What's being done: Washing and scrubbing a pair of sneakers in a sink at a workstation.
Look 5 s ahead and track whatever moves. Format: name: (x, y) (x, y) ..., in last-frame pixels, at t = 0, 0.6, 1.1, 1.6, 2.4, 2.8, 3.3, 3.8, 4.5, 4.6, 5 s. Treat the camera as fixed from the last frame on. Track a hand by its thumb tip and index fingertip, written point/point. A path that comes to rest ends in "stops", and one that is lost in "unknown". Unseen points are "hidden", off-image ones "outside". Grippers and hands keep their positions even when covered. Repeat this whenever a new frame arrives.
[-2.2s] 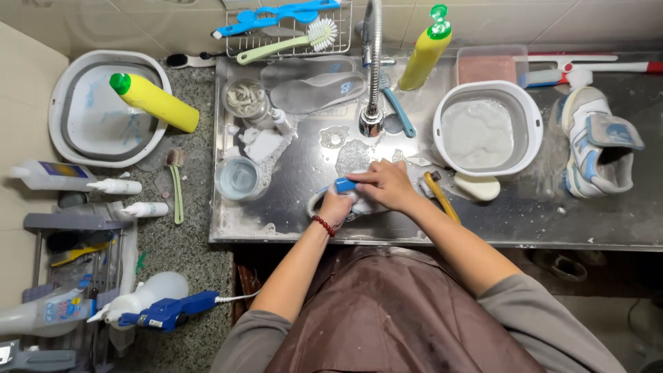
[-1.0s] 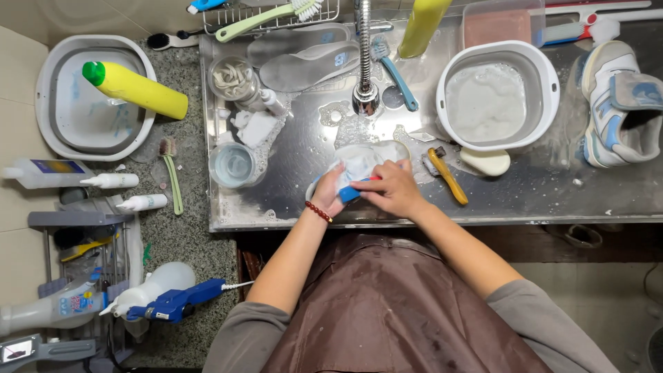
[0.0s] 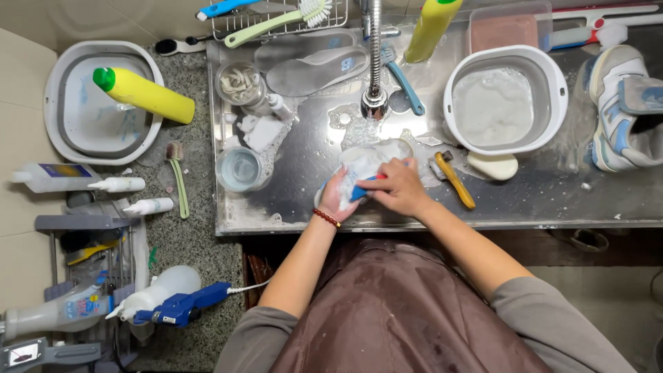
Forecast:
blue scrub brush with red handle: (360, 191) (382, 171) (378, 150) (362, 166) (361, 174) (385, 163) (377, 158) (381, 160) (371, 174) (382, 152) (353, 183)
left hand: (346, 164)/(367, 161) (355, 166)/(365, 158) (357, 171)/(369, 168) (356, 177)/(369, 170) (346, 161)/(369, 158) (347, 172)/(367, 157) (349, 172)/(371, 161) (348, 169)/(368, 156) (343, 164)/(365, 156) stops
right hand: (376, 190)/(366, 180) (391, 184)/(387, 168) (381, 166)/(382, 154) (376, 172)/(376, 158) (375, 179)/(376, 164) (387, 170)/(388, 158) (380, 165)/(381, 152) (383, 163)/(384, 153) (380, 177)/(380, 162) (383, 171)/(385, 158) (369, 190)/(368, 172)

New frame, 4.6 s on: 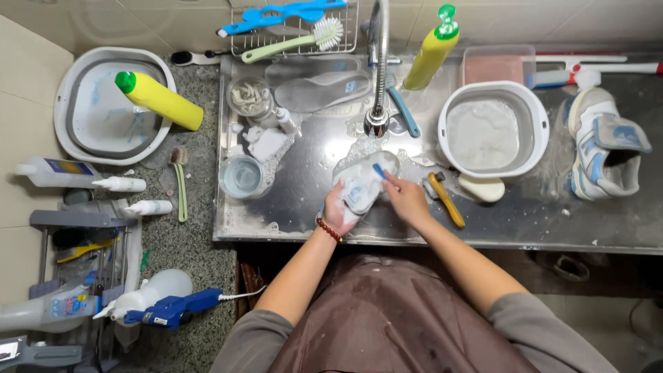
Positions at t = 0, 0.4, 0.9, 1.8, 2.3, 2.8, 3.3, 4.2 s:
soapy white and blue sneaker: (364, 183) (366, 180) (367, 182) (365, 187) (366, 190) (368, 204) (370, 212) (369, 211)
blue scrub brush with red handle: (379, 171) (351, 197) (355, 208) (369, 181) (368, 175) (393, 166) (383, 194) (389, 190)
left hand: (340, 182)/(362, 175) (338, 177)/(364, 173) (338, 177)/(366, 176) (366, 188)/(361, 171) (365, 191)/(368, 187) (364, 202)/(367, 191) (365, 214)/(370, 200) (364, 212)/(368, 193)
right hand: (380, 189)/(382, 177) (366, 205)/(366, 188) (373, 211)/(365, 199) (380, 192)/(377, 175) (370, 193)/(373, 177) (395, 182)/(395, 169) (394, 194)/(381, 182) (399, 188)/(389, 178)

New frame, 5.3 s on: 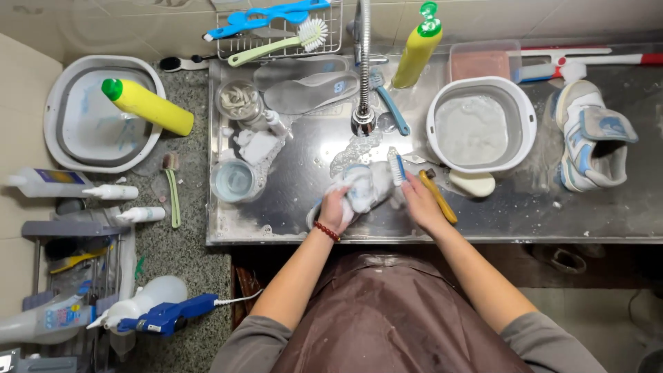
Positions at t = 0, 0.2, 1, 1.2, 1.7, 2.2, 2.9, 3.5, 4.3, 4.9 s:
soapy white and blue sneaker: (359, 191) (361, 187) (347, 184) (356, 182) (361, 182) (360, 181) (352, 179) (351, 173) (343, 172) (339, 174)
blue scrub brush with red handle: (398, 167) (375, 179) (365, 165) (367, 194) (399, 187) (353, 188) (385, 187) (366, 195) (358, 192) (370, 173)
left hand: (349, 182)/(355, 169) (348, 174)/(363, 161) (369, 173)/(370, 169) (368, 167)/(370, 165) (351, 158)/(360, 160) (342, 179)/(351, 178) (341, 181)/(352, 177) (356, 182)/(356, 167) (356, 178)/(351, 162) (350, 182)/(345, 168)
right hand: (400, 182)/(397, 170) (382, 197)/(376, 185) (362, 185)/(370, 162) (366, 203)/(372, 181) (400, 205)/(405, 183) (368, 202)/(364, 185) (390, 201)/(389, 184) (361, 211)/(376, 191) (357, 192)/(374, 180) (361, 182)/(370, 172)

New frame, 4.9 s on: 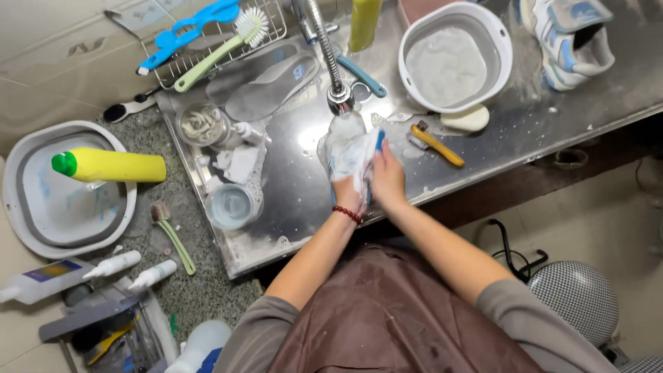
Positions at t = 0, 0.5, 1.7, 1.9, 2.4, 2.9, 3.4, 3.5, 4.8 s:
soapy white and blue sneaker: (348, 155) (354, 149) (356, 148) (357, 150) (361, 156) stops
blue scrub brush with red handle: (379, 142) (380, 149) (383, 153) (382, 117) (386, 139) (365, 134) (371, 136) (362, 155) (361, 142)
left hand: (363, 159)/(351, 147) (367, 150)/(356, 141) (356, 159)/(361, 153) (357, 163)/(361, 159) (353, 160)/(355, 152) (354, 163)/(359, 144) (345, 159)/(358, 143) (339, 153)/(356, 139) (334, 150)/(356, 141)
right hand: (374, 155)/(377, 141) (379, 155)/(383, 139) (385, 158)/(380, 149) (385, 134)/(383, 125) (395, 149)/(389, 131) (375, 146)/(365, 135) (378, 155)/(368, 143) (376, 167)/(365, 152) (375, 154)/(366, 140)

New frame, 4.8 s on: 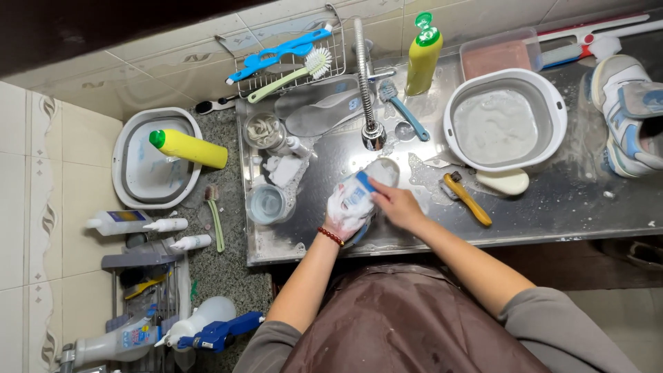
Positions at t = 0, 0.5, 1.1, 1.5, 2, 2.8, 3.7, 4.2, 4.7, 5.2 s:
soapy white and blue sneaker: (362, 197) (361, 199) (362, 195) (361, 194) (364, 195) (363, 200) (361, 191) (374, 186) (367, 184) (367, 186)
blue scrub brush with red handle: (365, 182) (363, 181) (359, 182) (359, 187) (364, 186) (396, 173) (381, 170) (363, 196) (354, 197) (356, 198)
left hand: (340, 184)/(361, 181) (339, 185)/(361, 186) (338, 183)/(363, 179) (339, 182)/(370, 179) (338, 182)/(362, 176) (349, 181)/(362, 176) (336, 171)/(335, 166) (340, 221)/(350, 203) (328, 210)/(347, 203) (330, 213)/(347, 203)
right hand: (373, 197)/(370, 182) (368, 197)/(364, 186) (369, 197)/(369, 182) (369, 197)/(366, 182) (375, 192)/(374, 180) (406, 185)/(403, 176) (393, 191)/(400, 182) (367, 213)/(371, 198) (354, 218)/(357, 204) (354, 217)/(358, 204)

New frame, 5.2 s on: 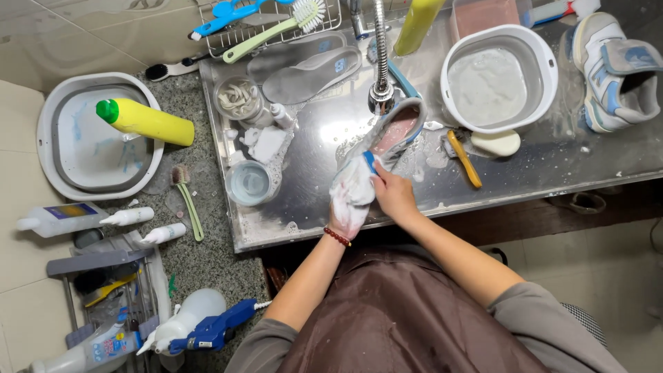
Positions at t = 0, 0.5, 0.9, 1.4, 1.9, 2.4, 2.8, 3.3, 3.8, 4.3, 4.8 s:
blue scrub brush with red handle: (371, 163) (370, 166) (365, 177) (366, 180) (362, 191) (364, 187) (367, 186) (358, 198) (358, 192) stops
left hand: (343, 181)/(358, 170) (339, 181)/(354, 168) (337, 177)/(356, 164) (338, 185)/(354, 172) (335, 185)/(357, 172) (336, 183)/(359, 172) (334, 184)/(356, 171) (333, 182)/(360, 172) (336, 178)/(366, 167) (336, 176)/(363, 166) (333, 170)/(359, 159)
right hand: (372, 183)/(373, 169) (366, 192)/(368, 175) (367, 189)/(370, 170) (366, 184)/(369, 175) (368, 196)/(370, 181) (368, 198)/(371, 180) (369, 206)/(362, 188) (367, 207)/(356, 189) (369, 202)/(359, 185) (371, 202)/(360, 186) (376, 201)/(366, 186)

